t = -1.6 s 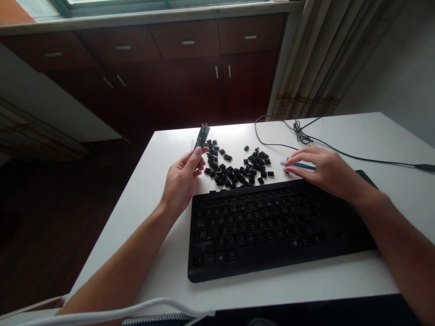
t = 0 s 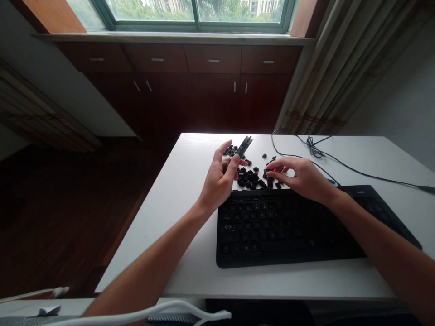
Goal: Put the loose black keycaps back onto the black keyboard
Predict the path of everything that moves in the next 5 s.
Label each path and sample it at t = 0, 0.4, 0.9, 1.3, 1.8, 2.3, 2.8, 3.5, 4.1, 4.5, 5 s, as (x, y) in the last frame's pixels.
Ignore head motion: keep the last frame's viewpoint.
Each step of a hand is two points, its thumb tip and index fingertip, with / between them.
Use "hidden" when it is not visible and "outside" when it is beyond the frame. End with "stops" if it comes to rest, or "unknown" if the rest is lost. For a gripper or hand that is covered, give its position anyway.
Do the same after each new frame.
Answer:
black keycap puller tool: (240, 153) (258, 175) (263, 179) (265, 177) (284, 174) (298, 171) (304, 185) (307, 183) (309, 179) (292, 193) (297, 187)
black keycap: (266, 172) (271, 181) (270, 184) (269, 183) (270, 187) (250, 164) (255, 166) (263, 179) (258, 171) (264, 180) (241, 157)
left hand: (240, 158)/(238, 145) (265, 187)/(270, 176) (267, 190)/(273, 181) (262, 189)/(272, 181) (266, 188)/(271, 183) (251, 168)/(250, 162) (253, 170)/(255, 164) (267, 187)/(267, 173) (258, 179)/(259, 167) (260, 188)/(264, 175) (240, 161)/(242, 156)
right hand: (270, 176)/(265, 171) (277, 190)/(274, 179) (275, 196)/(274, 185) (281, 187)/(274, 179) (296, 167)/(281, 167) (313, 159)/(298, 157) (305, 163)/(303, 178) (300, 170)/(295, 164) (294, 176)/(290, 172) (281, 192)/(281, 192) (284, 183)/(289, 186)

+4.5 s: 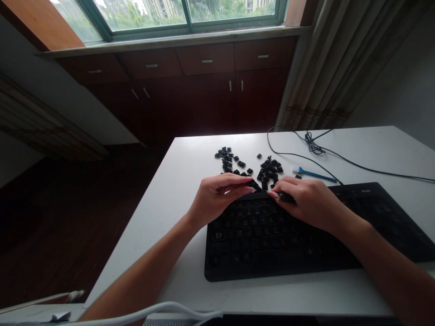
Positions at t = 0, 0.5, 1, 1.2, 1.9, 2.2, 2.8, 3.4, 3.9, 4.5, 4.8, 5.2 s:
black keycap puller tool: (287, 196) (292, 190) (284, 203) (281, 209) (301, 184) (303, 184) (303, 197) (314, 188) (312, 193) (311, 192) (331, 185) (360, 170)
black keycap: (253, 185) (229, 161) (255, 192) (256, 198) hidden hidden hidden hidden hidden hidden hidden hidden
left hand: (249, 193)/(253, 179) (227, 165)/(231, 159) (251, 196)/(252, 187) (252, 203)/(256, 195) (237, 184)/(250, 182) (230, 179)/(247, 182) (222, 200)/(245, 190) (254, 190)/(264, 187) (283, 196)/(289, 193) (287, 199)/(290, 195) (286, 197)/(287, 191) (259, 180)/(261, 181)
right hand: (275, 196)/(276, 195) (277, 186)/(284, 188) (272, 201)/(260, 189) (268, 206)/(258, 194) (282, 183)/(277, 174) (287, 185)/(281, 176) (290, 199)/(280, 189) (299, 195)/(291, 191) (297, 197)/(290, 193) (296, 198)/(290, 194) (309, 191)/(309, 188) (316, 158)/(341, 190)

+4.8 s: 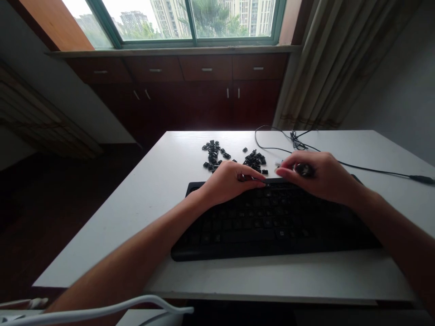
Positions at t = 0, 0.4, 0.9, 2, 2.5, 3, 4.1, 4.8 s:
black keycap puller tool: (302, 169) (313, 139) (307, 141) (306, 157) (292, 182) (333, 142) (308, 159) (301, 166)
black keycap: hidden hidden hidden hidden (215, 166) (237, 171) (214, 145) (190, 160)
left hand: (263, 184)/(265, 180) (238, 170)/(242, 171) (237, 170)/(241, 171) (211, 175)/(222, 169) (215, 172)/(219, 168) (233, 178)/(233, 171) (215, 151)/(219, 142) (198, 158)/(199, 159)
right hand: (282, 175)/(283, 174) (275, 129)/(302, 164) (279, 138)/(289, 148) (289, 157)/(289, 146) (280, 179)/(278, 180) (316, 137)/(314, 130) (292, 161)/(299, 162) (286, 169)/(294, 169)

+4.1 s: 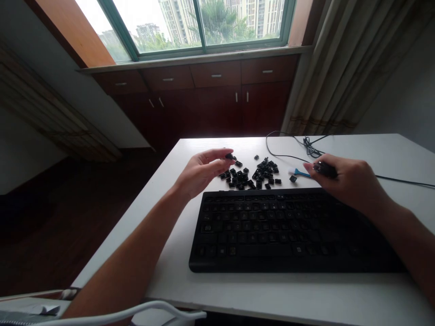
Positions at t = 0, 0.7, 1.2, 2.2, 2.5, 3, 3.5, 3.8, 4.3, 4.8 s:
black keycap puller tool: (326, 169) (317, 176) (318, 176) (316, 177) (316, 177) (314, 182) (311, 186) (314, 181) (292, 201) (307, 194)
black keycap: (230, 157) (205, 168) hidden hidden hidden hidden hidden hidden (208, 168) (208, 168)
black keycap: hidden hidden hidden (223, 177) (222, 179) (232, 160) (231, 159) (233, 161) (266, 176) (268, 179)
left hand: (230, 162)/(233, 152) (212, 166)/(212, 167) (223, 181)/(231, 177) (225, 182)/(227, 178) (222, 184)/(227, 178) (227, 161)/(231, 157) (226, 157)/(232, 156) (229, 158)/(236, 157) (263, 174)/(268, 171) (264, 179)/(267, 169)
right hand: (308, 171)/(315, 171) (301, 179)/(309, 178) (302, 178)/(310, 179) (299, 179)/(309, 181) (299, 179)/(308, 180) (298, 185)/(304, 186) (297, 188)/(305, 190) (298, 184)/(303, 182) (280, 203)/(275, 185) (282, 193)/(286, 183)

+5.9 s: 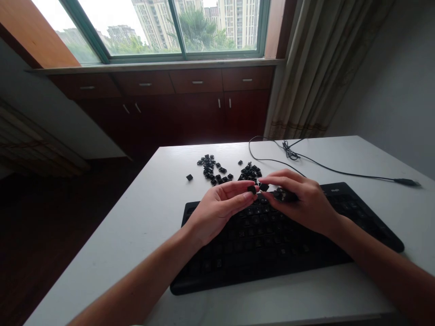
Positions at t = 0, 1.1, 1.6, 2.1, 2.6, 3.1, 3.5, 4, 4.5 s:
black keycap puller tool: (285, 195) (277, 199) (276, 201) (301, 252) (313, 251) (308, 258) (309, 255) (310, 219) (362, 244)
black keycap: (251, 189) hidden hidden (245, 196) (258, 212) (259, 214) (259, 214) (255, 210) (256, 208)
black keycap: (264, 187) (261, 197) (260, 199) hidden hidden hidden hidden hidden hidden
left hand: (254, 195)/(256, 182) (222, 177)/(221, 173) (211, 182)/(207, 182) (246, 197)/(246, 192) (262, 223)/(264, 209) (262, 224)/(265, 211) (261, 225)/(265, 212) (259, 220)/(263, 205) (259, 220)/(262, 204)
right hand: (268, 198)/(260, 181) (266, 204)/(261, 193) (270, 205)/(260, 195) (296, 245)/(282, 238) (308, 245)/(288, 240) (305, 252)/(282, 249) (306, 250)/(284, 248) (292, 202)/(322, 247) (296, 214)/(327, 258)

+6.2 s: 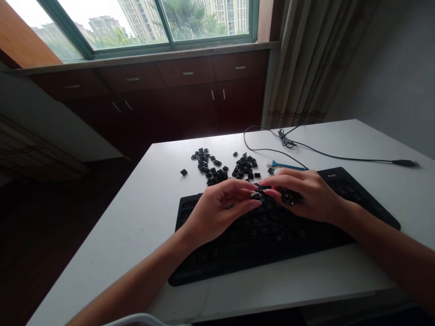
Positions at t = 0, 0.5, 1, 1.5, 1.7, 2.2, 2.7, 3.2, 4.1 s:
black keycap puller tool: (290, 197) (289, 198) (293, 204) (294, 205) (293, 205) (301, 213) (299, 219) (302, 226) (300, 221)
black keycap: (257, 196) (259, 192) (261, 197) (262, 201) (262, 201) (265, 212) (264, 216) stops
left hand: (259, 207)/(258, 192) (255, 200)/(264, 189) (260, 212)/(266, 194) (261, 214)/(267, 197) (261, 214)/(267, 197) (261, 224)/(270, 211) (258, 214)/(273, 209) (256, 214)/(273, 215) (258, 228)/(273, 211)
right hand: (275, 197)/(261, 185) (272, 200)/(260, 188) (272, 204)/(260, 192) (271, 206)/(262, 195) (271, 208)/(262, 196) (274, 214)/(264, 202) (269, 224)/(266, 211) (269, 226)/(266, 213) (271, 227)/(270, 209)

